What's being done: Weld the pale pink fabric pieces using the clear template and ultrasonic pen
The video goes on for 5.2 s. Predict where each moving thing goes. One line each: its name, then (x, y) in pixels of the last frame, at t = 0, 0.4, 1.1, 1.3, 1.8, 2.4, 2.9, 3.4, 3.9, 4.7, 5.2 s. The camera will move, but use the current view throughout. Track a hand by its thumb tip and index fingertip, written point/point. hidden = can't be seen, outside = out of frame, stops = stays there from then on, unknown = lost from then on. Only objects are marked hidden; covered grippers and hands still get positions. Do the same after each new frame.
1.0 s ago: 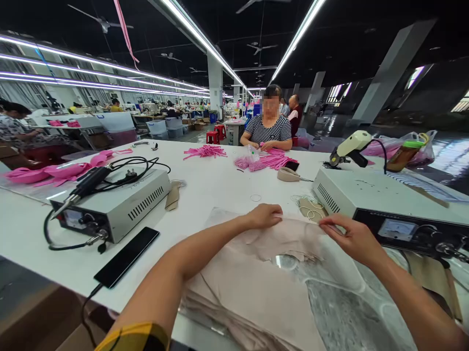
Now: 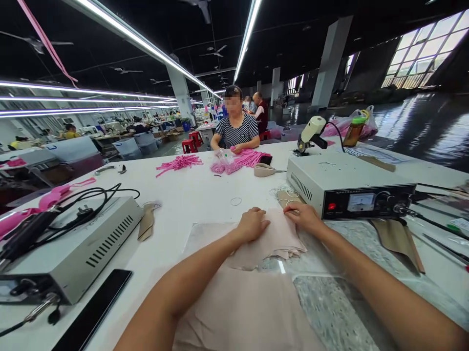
pale pink fabric piece: (273, 239) (273, 237) (323, 276) (348, 292) (367, 298) (379, 308) (370, 320) (375, 303) (376, 309) (372, 323) (363, 308)
left hand: (268, 221)/(267, 213) (271, 219)/(271, 218) (340, 257)/(325, 261) (358, 275)/(342, 274) (374, 276)/(347, 274) (363, 284)/(362, 284) (356, 296)/(367, 303) (349, 284)/(356, 291) (361, 291)/(368, 298) (361, 294)/(363, 306) (351, 278)/(348, 286)
right hand: (281, 211)/(280, 207) (285, 213)/(285, 212) (363, 271)/(349, 274) (369, 287)/(347, 282) (381, 291)/(365, 297) (387, 295)/(376, 305) (377, 301)/(370, 308) (382, 302)/(378, 306) (412, 296)/(397, 283) (389, 312)/(371, 298) (394, 318)/(380, 316)

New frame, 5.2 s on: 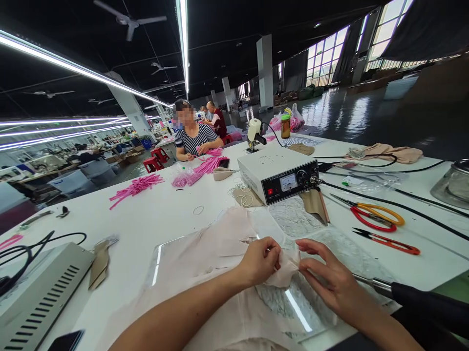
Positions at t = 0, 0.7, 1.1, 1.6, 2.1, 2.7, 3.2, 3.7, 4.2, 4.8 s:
black ultrasonic welding pen: (413, 297) (413, 297) (413, 297) (413, 297) (413, 297) (413, 297) (413, 297) (413, 297) (416, 291) (389, 274)
pale pink fabric piece: (284, 271) (296, 267) (300, 283) (301, 292) (305, 288) (309, 288) stops
left hand: (281, 250)/(281, 257) (295, 300)/(292, 276) (295, 282)/(299, 284) (304, 305)/(316, 273) (307, 304)/(323, 278) (305, 306)/(325, 279) (304, 307)/(332, 286) (307, 309)/(333, 288) (306, 310)/(334, 294) (306, 311)/(334, 293)
right hand: (304, 269)/(299, 272) (323, 247)/(307, 236) (327, 252)/(307, 241) (351, 281)/(322, 264) (355, 284)/(330, 267) (355, 280)/(334, 266) (354, 280)/(334, 268) unknown

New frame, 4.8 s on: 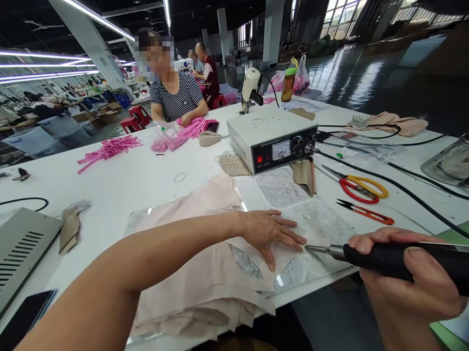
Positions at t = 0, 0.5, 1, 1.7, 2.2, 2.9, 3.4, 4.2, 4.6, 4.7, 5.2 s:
black ultrasonic welding pen: (388, 259) (386, 259) (385, 266) (381, 269) (378, 269) (374, 269) (433, 281) (435, 281) (348, 238) (340, 234) (340, 234)
pale pink fabric piece: (282, 253) (282, 253) (282, 253) (282, 253) (282, 253) (282, 253) (282, 253) (279, 250) (272, 252) (268, 252) (232, 239)
left hand: (276, 273)/(304, 258) (276, 273)/(305, 255) (275, 273)/(304, 256) (274, 273)/(305, 259) (273, 272)/(304, 259) (274, 274)/(304, 258) (276, 272)/(306, 253) (280, 241)/(292, 236) (261, 232)/(259, 233) (262, 234)/(259, 235) (210, 231)/(213, 228)
right hand: (398, 250)/(399, 242) (400, 258)/(395, 246) (393, 264)/(389, 249) (395, 277)/(392, 254) (378, 267)/(380, 255) (368, 263)/(371, 255) outside/(468, 266) outside/(468, 259) unknown

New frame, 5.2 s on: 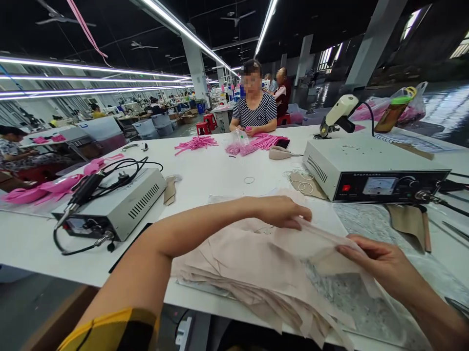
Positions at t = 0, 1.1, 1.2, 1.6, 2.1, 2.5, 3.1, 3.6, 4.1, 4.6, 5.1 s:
pale pink fabric piece: (319, 246) (280, 208) (280, 208) (273, 206) hidden hidden hidden hidden hidden hidden hidden
pale pink fabric piece: (256, 263) (256, 263) (256, 263) (268, 262) (276, 215) (276, 215) (278, 213) (314, 244) (335, 269) (344, 270) (342, 270)
left hand: (297, 229)/(300, 228) (269, 205)/(268, 200) (268, 202)/(267, 200) (241, 245)/(240, 249) (270, 201)/(268, 198) (272, 200)/(272, 195) (276, 192)/(278, 195) (311, 213)/(310, 218) (359, 262)/(358, 266) (357, 263)/(350, 268) (358, 262)/(354, 267)
right hand: (335, 247)/(336, 253) (294, 196)/(299, 198) (299, 196)/(302, 198) (310, 273)/(304, 277) (287, 190)/(286, 186) (293, 191)/(293, 193) (305, 193)/(300, 193) (362, 222)/(356, 226) (373, 263)/(362, 246) (370, 263)/(369, 239) (370, 262)/(375, 240)

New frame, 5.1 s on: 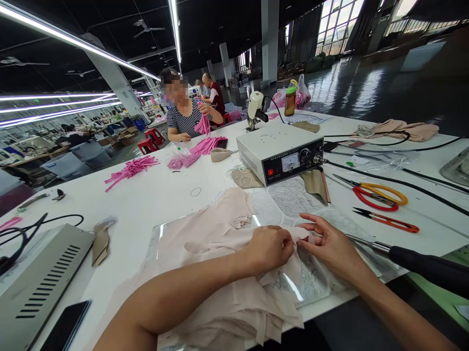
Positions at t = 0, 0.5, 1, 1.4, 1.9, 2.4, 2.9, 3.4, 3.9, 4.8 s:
pale pink fabric piece: (293, 246) (294, 246) (295, 246) (296, 247) (297, 248) (297, 250) (298, 255) (298, 255) (300, 258) (292, 267)
left hand: (290, 243)/(290, 247) (291, 245)/(291, 250) (287, 247)/(285, 251) (287, 249)/(285, 255) (288, 252)/(285, 257) (290, 254)/(287, 257) (289, 257)/(287, 260) (290, 257)/(289, 262) (294, 259)/(301, 258) (297, 257)/(309, 254)
right hand: (297, 239)/(298, 215) (297, 238)/(300, 217) (304, 243)/(302, 219) (300, 245)/(300, 220) (305, 247)/(302, 220) (298, 250)/(300, 224) (309, 250)/(302, 227) (317, 248)/(306, 230) (349, 242)/(328, 228) (347, 256)/(323, 242)

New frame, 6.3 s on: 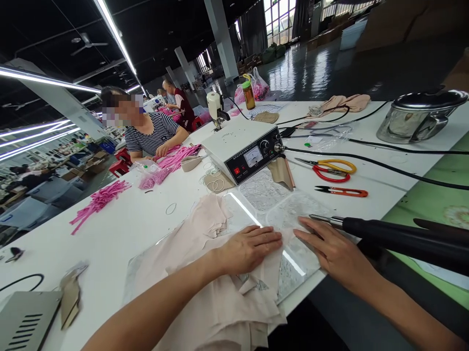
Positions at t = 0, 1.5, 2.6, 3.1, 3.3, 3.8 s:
black ultrasonic welding pen: (388, 236) (388, 236) (388, 236) (374, 236) (369, 236) (355, 237)
left hand: (268, 255)/(282, 245) (274, 263)/(290, 239) (277, 265)/(295, 241) (278, 264)/(296, 245) stops

